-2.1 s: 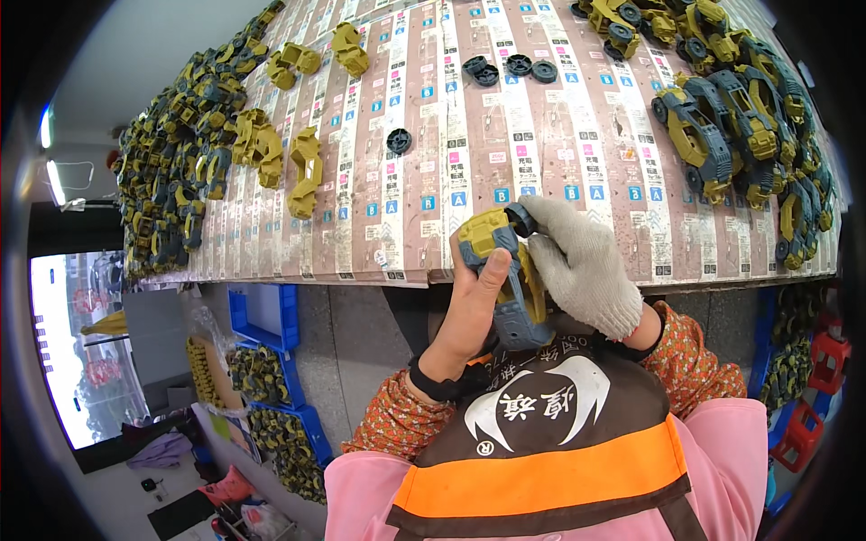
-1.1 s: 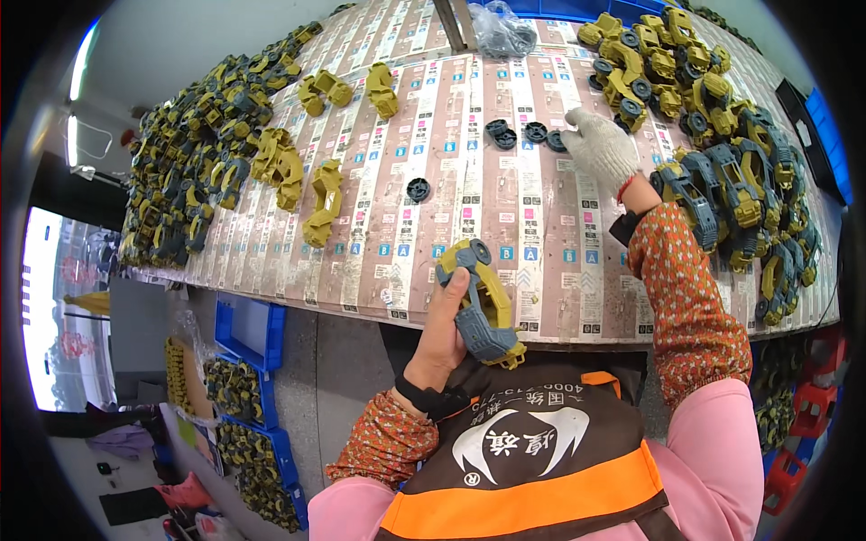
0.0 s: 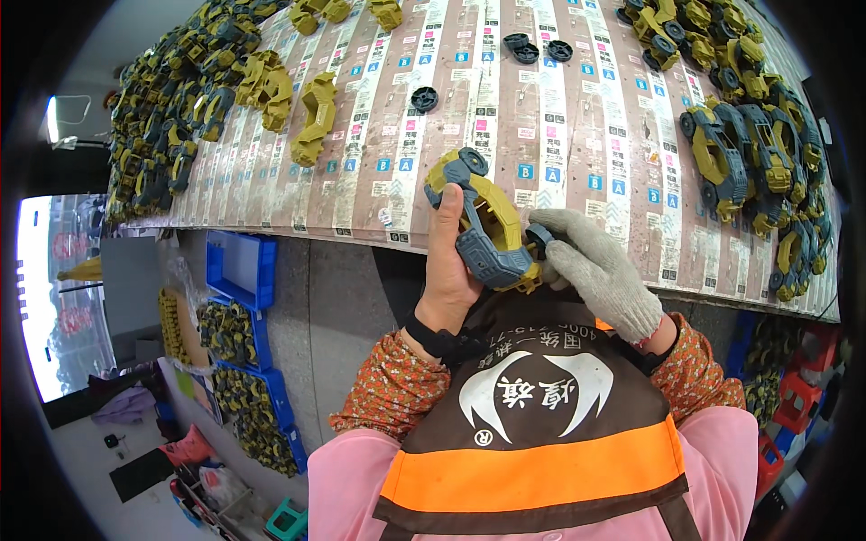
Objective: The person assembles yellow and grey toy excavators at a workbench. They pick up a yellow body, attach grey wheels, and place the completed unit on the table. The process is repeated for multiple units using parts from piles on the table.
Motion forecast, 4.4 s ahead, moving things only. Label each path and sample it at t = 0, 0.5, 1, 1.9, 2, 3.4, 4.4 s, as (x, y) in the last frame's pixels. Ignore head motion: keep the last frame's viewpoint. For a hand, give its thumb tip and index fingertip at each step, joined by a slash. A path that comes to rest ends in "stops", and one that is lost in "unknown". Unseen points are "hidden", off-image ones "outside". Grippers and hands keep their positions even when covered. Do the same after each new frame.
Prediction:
yellow and grey toy vehicle: (480, 220) (477, 223) (481, 217) (533, 223) (534, 216) (476, 200) (510, 227)
grey toy wheel: (516, 42) (516, 42) (516, 42) (516, 42) (516, 42) (515, 137) hidden
left hand: (448, 186)/(479, 185) (439, 193)/(472, 184) (453, 190)/(463, 171) (440, 179)/(484, 157) (437, 178)/(480, 154) (437, 182)/(487, 172) (525, 233)/(474, 160)
right hand: (553, 248)/(535, 224) (547, 279)/(537, 227) (546, 288)/(537, 220) (582, 210)/(569, 182) (583, 198)/(573, 174) (521, 139)/(516, 125) (546, 204)/(535, 181)

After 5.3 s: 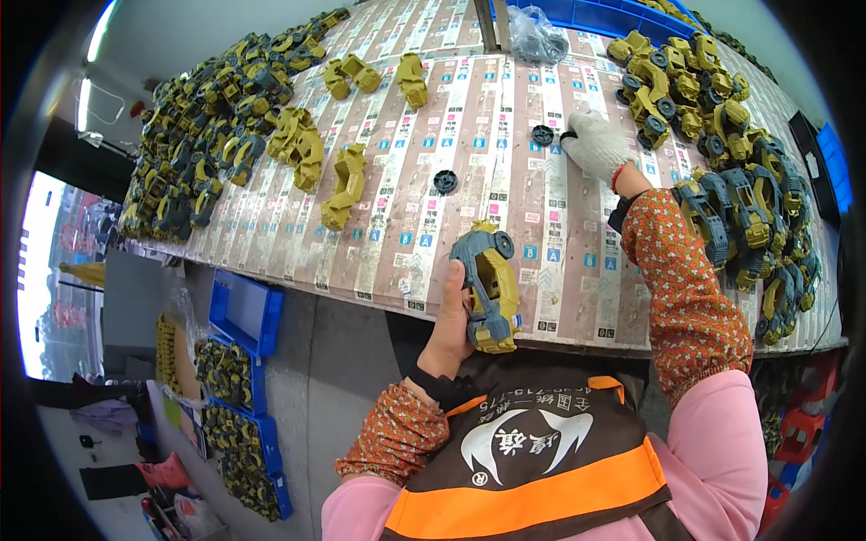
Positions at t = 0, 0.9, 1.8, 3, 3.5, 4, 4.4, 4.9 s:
yellow and grey toy vehicle: (487, 287) (482, 279) (481, 276) (813, 248) hidden hidden hidden hidden
grey toy wheel: (503, 245) (486, 234) hidden hidden hidden hidden hidden hidden
grey toy wheel: (568, 139) (533, 297) hidden hidden hidden hidden hidden hidden
yellow toy body: (345, 187) (345, 187) (345, 187) (345, 187) (345, 187) (347, 183) (377, 178) (405, 160)
left hand: (450, 259)/(501, 267) (435, 263)/(492, 259) (487, 286)/(428, 230) (482, 269)/(482, 253) (503, 275)/(508, 263) (340, 207)/(320, 190) (394, 215)/(374, 186) (372, 165)/(360, 146)
right hand: (568, 136)/(576, 129) (537, 307)/(536, 286) (533, 337)/(530, 300) (808, 262)/(819, 270) (795, 258)/(803, 234) (595, 302)/(586, 266) (569, 322)/(567, 291) (573, 320)/(569, 289)

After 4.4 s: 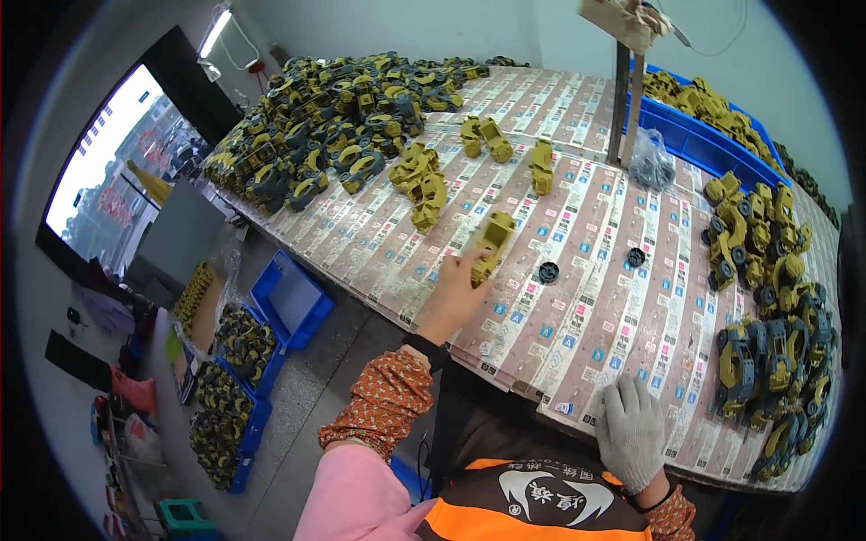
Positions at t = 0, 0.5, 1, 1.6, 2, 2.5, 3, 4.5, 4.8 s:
yellow toy body: (492, 246) (530, 252) stops
yellow toy body: (429, 202) (429, 202) (430, 210) (461, 245) (480, 264) stops
yellow toy body: (417, 172) (417, 172) (421, 173) (481, 192) (511, 217) stops
yellow toy body: (403, 168) (403, 168) (407, 159) (410, 163) (410, 163) (410, 163) (407, 181) (479, 313) (543, 395)
yellow toy body: (471, 137) (471, 137) (471, 137) (471, 137) (469, 127) (488, 139) (502, 167) stops
yellow toy body: (495, 141) (495, 141) (495, 141) (495, 141) (494, 139) (507, 163) (521, 176) stops
left hand: (491, 282)/(483, 251) (490, 232)/(483, 211) (413, 179)/(399, 164) (480, 213)/(474, 204) (483, 141)/(478, 131) (506, 171)/(500, 164) (420, 167)/(405, 147) (460, 283)/(477, 270) (536, 365)/(551, 362)
right hand: (606, 422)/(615, 395) (610, 421)/(616, 394) (612, 413)/(615, 390) (613, 417)/(618, 394) (613, 415)/(616, 393) (615, 413)/(619, 392) (619, 405)/(619, 390) (614, 396)/(618, 390) (576, 268)/(581, 271)

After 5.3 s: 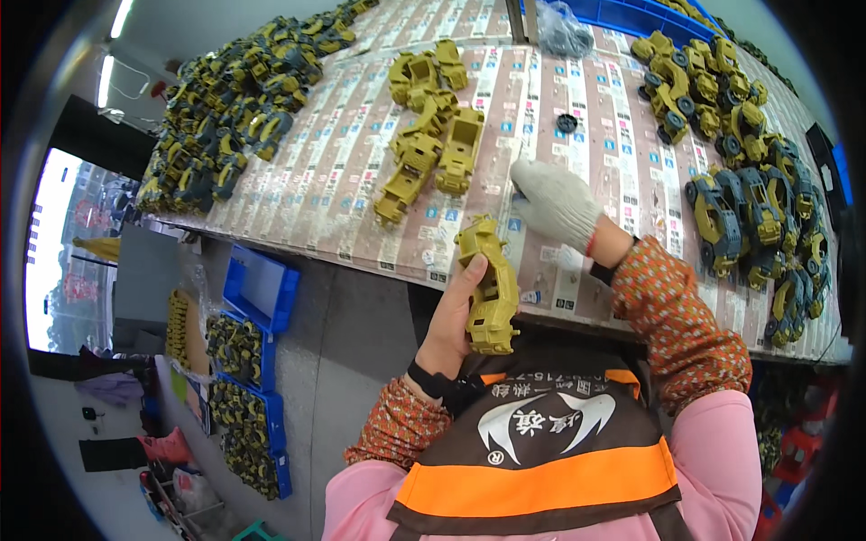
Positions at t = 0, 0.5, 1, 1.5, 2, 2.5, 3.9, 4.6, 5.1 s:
grey toy wheel: (520, 193) (571, 257) (570, 264) (559, 251) (548, 239) (538, 227) (516, 218) (525, 230) (529, 223)
grey toy wheel: (566, 123) (566, 123) (566, 123) (566, 123) (566, 123) (566, 123) (565, 287) (547, 303) (534, 314)
yellow toy body: (490, 285) (545, 298) (549, 298) (553, 306) (551, 295) (529, 262) (525, 260) (524, 258) (515, 261)
left hand: (479, 257)/(493, 252) (547, 280)/(538, 258) (561, 291)/(536, 256) (565, 303)/(545, 265) (560, 287)/(542, 256) (535, 247)/(523, 229) (530, 246)/(498, 221) (529, 250)/(492, 220) (515, 245)/(522, 237)
right hand: (524, 197)/(529, 187) (577, 265)/(573, 250) (578, 281)/(576, 261) (586, 290)/(582, 272) (577, 274)/(574, 261) (566, 123)/(569, 113) (574, 304)/(566, 270) (564, 325)/(561, 284) (601, 257)/(595, 224)

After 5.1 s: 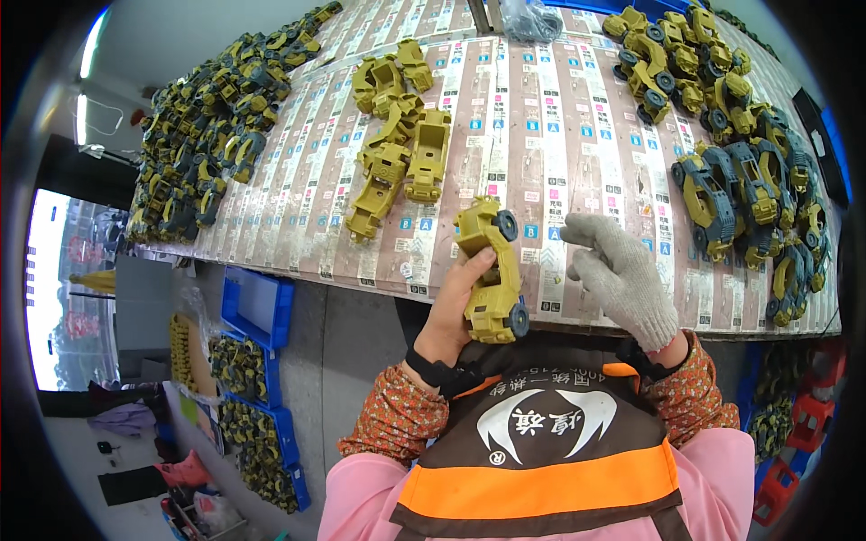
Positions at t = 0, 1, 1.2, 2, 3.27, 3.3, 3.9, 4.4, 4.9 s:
grey toy wheel: (506, 225) (530, 173) (517, 169) (469, 156) (447, 109) (445, 108) (437, 96) (435, 95) hidden
grey toy wheel: (518, 319) hidden hidden (435, 224) hidden hidden hidden (424, 139) (424, 139)
yellow toy body: (428, 156) (428, 156) (428, 156) (426, 148) (408, 107) (409, 105) (392, 102) (395, 108) hidden
yellow toy body: (377, 191) (377, 191) (377, 191) (382, 165) (379, 133) (378, 132) (371, 148) (360, 158) (360, 158)
yellow toy body: (394, 127) (394, 127) (394, 127) (386, 127) (374, 93) (373, 92) (353, 104) hidden hidden
yellow toy body: (490, 270) (552, 179) (481, 180) (443, 182) (431, 125) (429, 123) (416, 119) (417, 147) (417, 147)
yellow toy body: (365, 85) (365, 85) (365, 85) (365, 85) (354, 82) (352, 81) (337, 92) hidden hidden
yellow toy body: (386, 81) (386, 81) (386, 81) (386, 81) (377, 68) (375, 67) (353, 77) hidden hidden
yellow toy body: (414, 65) (414, 65) (414, 65) (414, 65) (405, 54) (405, 53) (383, 56) hidden hidden
left hand: (491, 251)/(500, 240) (462, 252)/(454, 221) (427, 239)/(414, 208) (443, 203)/(416, 164) (447, 147)/(419, 123) (447, 145)/(418, 121) (453, 130)/(421, 105) (397, 258)/(367, 221) (394, 259)/(366, 219)
right hand: (583, 255)/(574, 220) (548, 212)/(562, 176) (488, 228)/(493, 176) (618, 285)/(620, 262) (620, 290)/(615, 266) (621, 289)/(615, 266) (616, 282)/(615, 264) (618, 279)/(613, 261) (667, 295)/(664, 278)

